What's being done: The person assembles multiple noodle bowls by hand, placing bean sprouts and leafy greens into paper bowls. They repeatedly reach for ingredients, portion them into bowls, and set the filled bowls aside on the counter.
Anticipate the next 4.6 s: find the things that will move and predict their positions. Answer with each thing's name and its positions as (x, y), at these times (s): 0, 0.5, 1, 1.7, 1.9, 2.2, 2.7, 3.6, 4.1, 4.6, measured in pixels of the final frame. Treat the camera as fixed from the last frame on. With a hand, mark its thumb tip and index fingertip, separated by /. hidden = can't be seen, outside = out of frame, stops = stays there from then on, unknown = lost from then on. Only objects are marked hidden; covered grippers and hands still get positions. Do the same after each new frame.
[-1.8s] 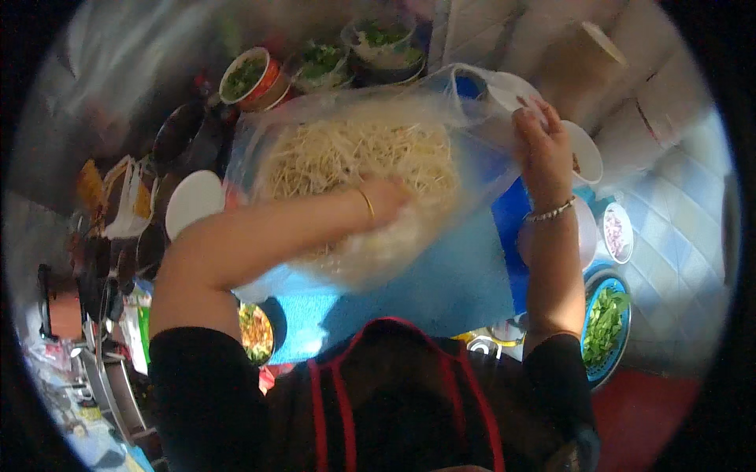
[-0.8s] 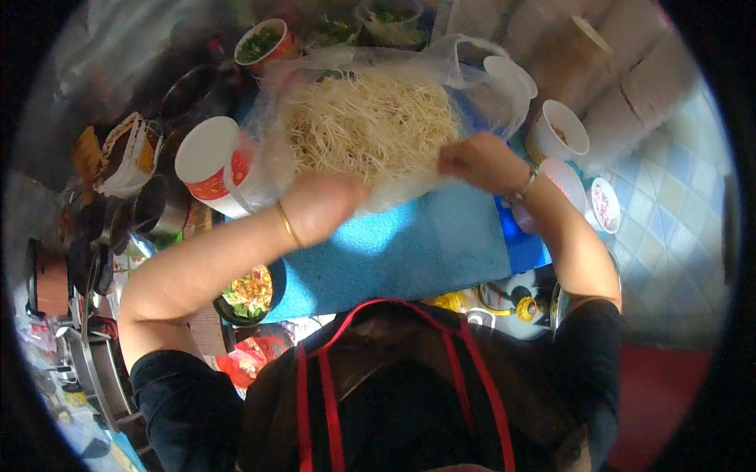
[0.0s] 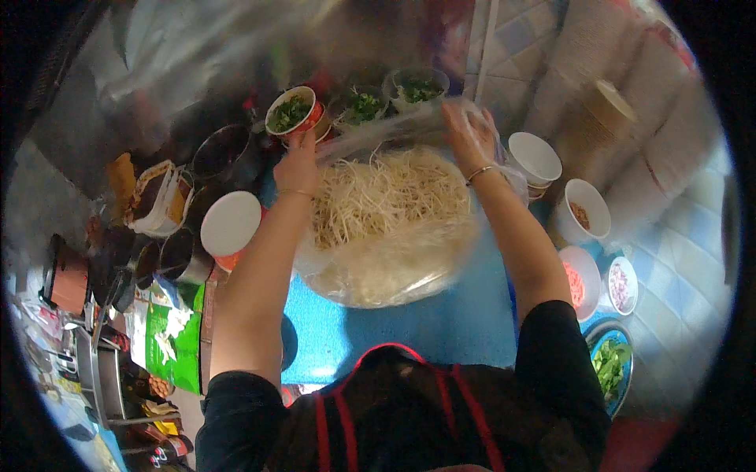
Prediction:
white plastic bowl: (534, 158) (534, 158) (544, 144) (593, 205) stops
brown paper bowl: (537, 185) (537, 185) (537, 185) (537, 185) (532, 165) (530, 166) (526, 172) (463, 317) (436, 345) (439, 343)
left hand: (319, 160)/(312, 133) (288, 165)/(284, 156) (371, 198)/(383, 176) (378, 313)/(389, 292) (393, 325)/(398, 304) (375, 321)/(380, 302) (394, 330)/(401, 312) (430, 301)/(414, 294) (408, 325)/(397, 322) (412, 321)/(401, 319)
right hand: (455, 132)/(444, 107) (496, 147)/(481, 140) (537, 169)/(536, 162) (574, 196)/(580, 185) (524, 180)/(524, 175) (520, 178)/(517, 176) (526, 178)/(525, 175) (495, 357)/(485, 346) (470, 336)/(480, 319) (480, 316)/(487, 314)

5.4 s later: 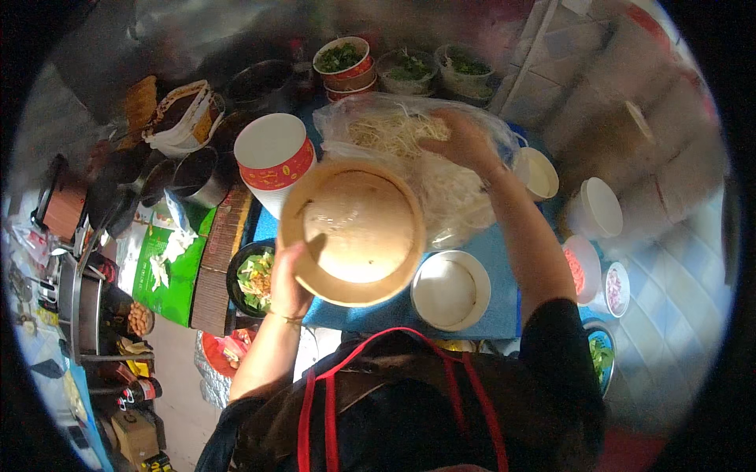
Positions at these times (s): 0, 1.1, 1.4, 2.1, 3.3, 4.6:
brown paper bowl: (352, 231) (345, 91) (376, 107) (394, 125) (482, 132) (574, 356)
left hand: (298, 245)/(298, 220) (341, 94)/(297, 84) (374, 101)/(333, 90) (363, 117)/(352, 122) (462, 108)/(452, 112) (566, 336)/(559, 326)
right hand: (420, 142)/(433, 114) (447, 148)/(448, 127) (443, 119)/(433, 98) (386, 127)/(382, 106) (601, 300)/(610, 298) (570, 362)/(588, 342)

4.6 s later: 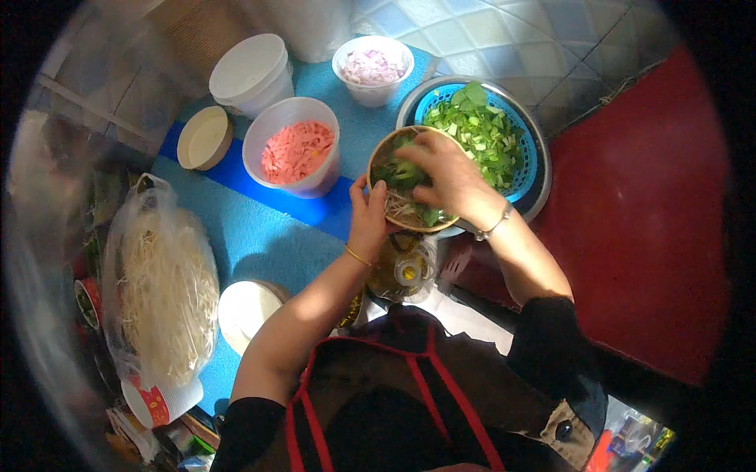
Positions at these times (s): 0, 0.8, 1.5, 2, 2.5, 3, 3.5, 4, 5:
brown paper bowl: (416, 179) (219, 205) (165, 126) (161, 145) stops
white paper bowl with dark print: (250, 315) (250, 315) (259, 309) (260, 306) (259, 312) (258, 283) (268, 259) (234, 261) (109, 390)
left hand: (380, 183)/(372, 176) (175, 293)/(183, 265) (261, 337)/(253, 344) (255, 331)/(250, 335) (238, 321)/(234, 324) (228, 286)/(226, 285) (237, 287)/(234, 281) (218, 296)/(206, 296) (120, 409)/(124, 399)
right hand: (421, 188)/(405, 150) (238, 144)/(252, 156) (180, 124)/(186, 128) (174, 184)/(179, 178) (268, 274)/(266, 266) (270, 259)/(270, 255) (278, 218)/(281, 215) (228, 211)/(225, 198) (165, 254)/(148, 246)

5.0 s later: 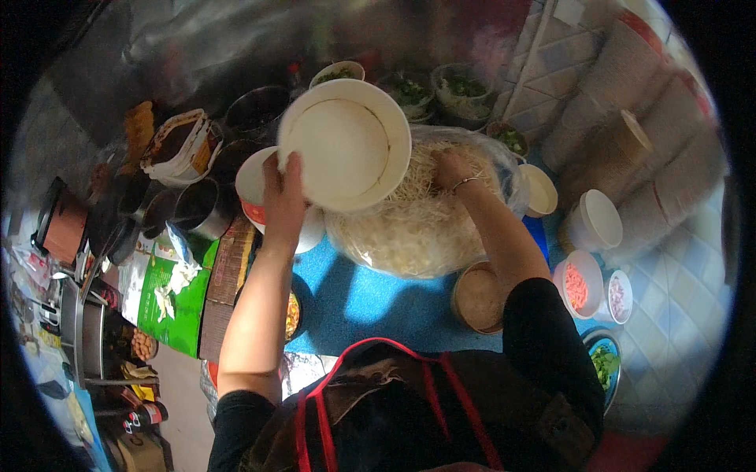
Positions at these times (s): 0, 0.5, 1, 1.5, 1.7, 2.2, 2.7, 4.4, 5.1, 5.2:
white paper bowl with dark print: (344, 144) (380, 153) (373, 149) (393, 142) (397, 150) (401, 132) (504, 169) (522, 328) (518, 333) (519, 336)
blue plastic colander: (604, 366) (604, 366) (604, 366) (604, 366) (604, 366) (604, 366) (604, 366) (591, 390) (624, 383) (624, 380)
left hand: (291, 152)/(283, 151) (371, 134)/(335, 136) (341, 140)/(344, 152) (354, 140)/(350, 144) (360, 147)/(362, 151) (369, 128)/(381, 141) (485, 149)/(475, 154) (514, 303)/(512, 305) stops
right hand: (435, 178)/(431, 154) (425, 159)/(413, 142) (394, 151)/(390, 112) (408, 144)/(415, 132) (399, 146)/(396, 131) (434, 146)/(437, 143) (587, 375)/(592, 381) (583, 426)/(581, 429) (612, 415)/(617, 411) (608, 413)/(615, 410)

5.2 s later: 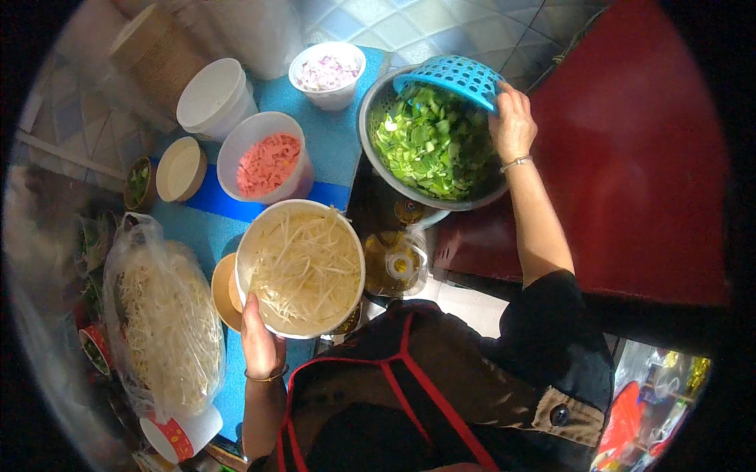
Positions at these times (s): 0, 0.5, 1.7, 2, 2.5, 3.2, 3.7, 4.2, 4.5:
white paper bowl with dark print: (300, 268) (302, 267) (285, 275) (281, 276) (274, 281) (267, 292) (265, 291) (265, 294) (250, 307)
blue plastic colander: (451, 83) (469, 64) (462, 74) (488, 74) (514, 38) (430, 57) (501, 25) (451, 59) (301, 63)
left hand: (247, 296)/(265, 277) (250, 294)/(267, 279) (239, 303)/(256, 291) (235, 302)/(252, 291) (232, 310)/(251, 296) (229, 324)/(242, 308) (227, 322)/(242, 305) (224, 326)/(242, 311) (219, 342)/(234, 328)
right hand: (498, 109)/(498, 100) (517, 97)/(516, 90) (521, 99)/(518, 97) (542, 100)/(541, 93) (591, 86)/(595, 87) (504, 81)/(500, 78) (580, 67)/(581, 59) (536, 60)/(529, 49) (433, 38)/(434, 33)

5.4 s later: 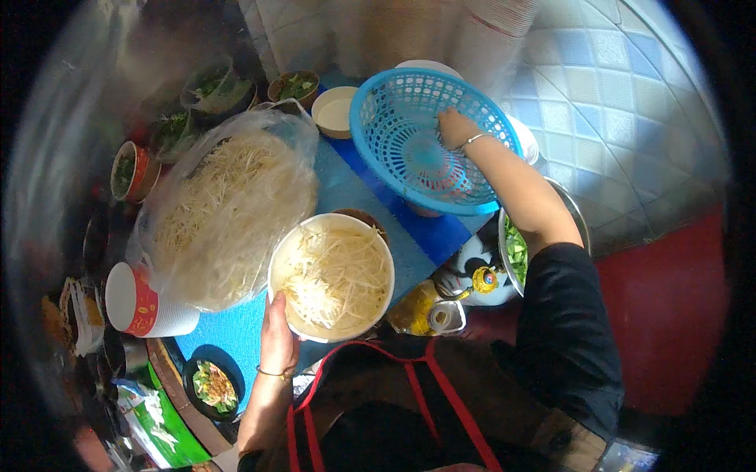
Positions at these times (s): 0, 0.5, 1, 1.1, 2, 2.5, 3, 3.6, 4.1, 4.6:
white paper bowl with dark print: (331, 277) (333, 271) (338, 264) (342, 258) (340, 279) (271, 355) (281, 400) (263, 387) (268, 402) (274, 403)
blue plastic colander: (435, 142) (435, 142) (435, 142) (435, 142) (407, 103) (120, 432) (156, 456) outside stops
left hand: (275, 292)/(286, 279) (282, 290)/(292, 277) (286, 279)/(301, 271) (289, 272)/(304, 266) (293, 296)/(303, 287) (249, 387)/(257, 373) (252, 416)/(254, 403) (223, 403)/(240, 388) stops
right hand: (444, 136)/(444, 125) (448, 143)/(442, 125) (450, 126)/(451, 122) (444, 115)/(443, 111) (494, 170)/(476, 156) (179, 352)/(170, 360) (179, 428)/(175, 431) (552, 299)/(566, 291) (477, 293)/(505, 257) (540, 297)/(553, 281)

